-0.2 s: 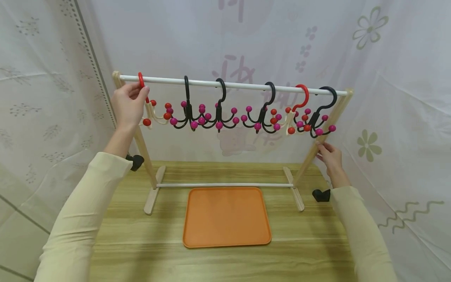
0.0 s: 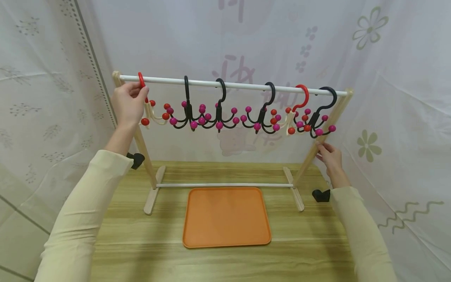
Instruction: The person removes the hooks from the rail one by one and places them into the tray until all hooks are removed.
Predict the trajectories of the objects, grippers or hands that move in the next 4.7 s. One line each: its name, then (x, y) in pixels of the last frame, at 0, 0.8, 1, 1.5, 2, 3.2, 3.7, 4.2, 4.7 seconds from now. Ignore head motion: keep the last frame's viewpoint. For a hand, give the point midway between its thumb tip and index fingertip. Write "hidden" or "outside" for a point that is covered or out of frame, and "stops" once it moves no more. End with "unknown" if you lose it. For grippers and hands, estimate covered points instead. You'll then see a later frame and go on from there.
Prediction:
cream multi-prong hook with red hanger and red tips: (147, 108) (143, 112) (146, 123) (157, 140) (172, 159) (201, 192) (203, 197) stops
left hand: (138, 84) (132, 90) (135, 102) (147, 124) (164, 144) (195, 183) (197, 190) (197, 191) (181, 161)

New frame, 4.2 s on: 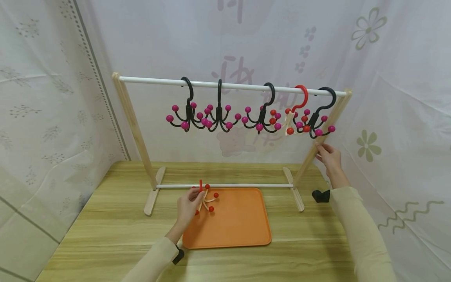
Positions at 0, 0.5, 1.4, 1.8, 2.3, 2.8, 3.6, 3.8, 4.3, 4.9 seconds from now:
black multi-prong hook with pink tips: (189, 112) (189, 112) (189, 112) (189, 112) (189, 112) (190, 113) (183, 107) (180, 108) (177, 124) (190, 151)
left hand: (197, 192) (180, 162) (173, 115) (179, 103) (186, 96) (188, 94) (179, 86) (175, 87) (173, 107) (186, 136)

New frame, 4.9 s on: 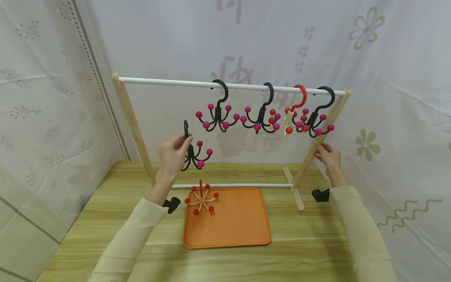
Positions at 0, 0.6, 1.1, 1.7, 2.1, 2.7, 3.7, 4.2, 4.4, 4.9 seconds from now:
black multi-prong hook with pink tips: (190, 150) (209, 170) (222, 182) (225, 191) (225, 193) (226, 199) stops
left hand: (186, 136) (206, 158) (221, 171) (223, 181) (223, 184) (225, 191) (226, 195) (215, 182) (206, 170) (170, 135)

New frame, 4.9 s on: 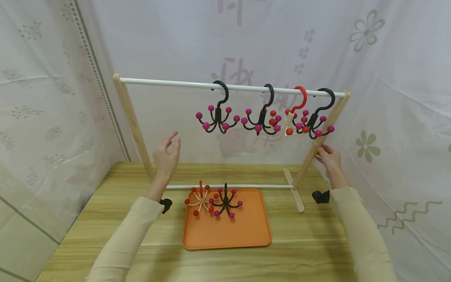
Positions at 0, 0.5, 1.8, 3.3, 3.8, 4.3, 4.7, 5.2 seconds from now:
black multi-prong hook with pink tips: (218, 114) (218, 114) (218, 114) (218, 114) (218, 114) (219, 111) (216, 110) (217, 129)
left hand: (171, 135) (126, 118) (128, 126) stops
right hand: (313, 143) (314, 144) (332, 127) (229, 104) (219, 97) (219, 93) (218, 92) (219, 114)

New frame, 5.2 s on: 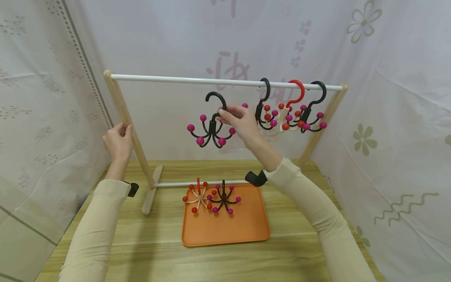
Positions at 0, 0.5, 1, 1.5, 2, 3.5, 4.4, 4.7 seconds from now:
black multi-prong hook with pink tips: (213, 126) (219, 143) (228, 158) (241, 169) (250, 179) (250, 196) stops
right hand: (214, 110) (219, 130) (229, 146) (242, 159) (250, 171) (247, 195) (270, 123) (266, 99)

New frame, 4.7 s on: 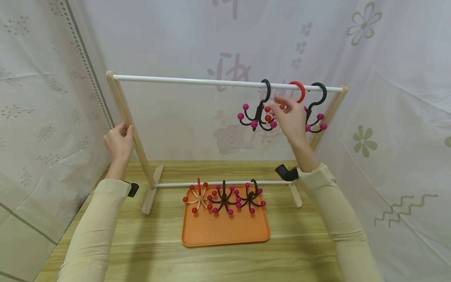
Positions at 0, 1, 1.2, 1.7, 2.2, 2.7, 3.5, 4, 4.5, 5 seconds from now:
black multi-prong hook with pink tips: (259, 112) (259, 104) (257, 108) (246, 135) (232, 164) (215, 195) (201, 220) (198, 225) stops
right hand: (267, 100) (261, 86) (259, 91) (248, 121) (232, 156) (213, 190) (193, 220) (190, 226) (187, 225) (204, 201)

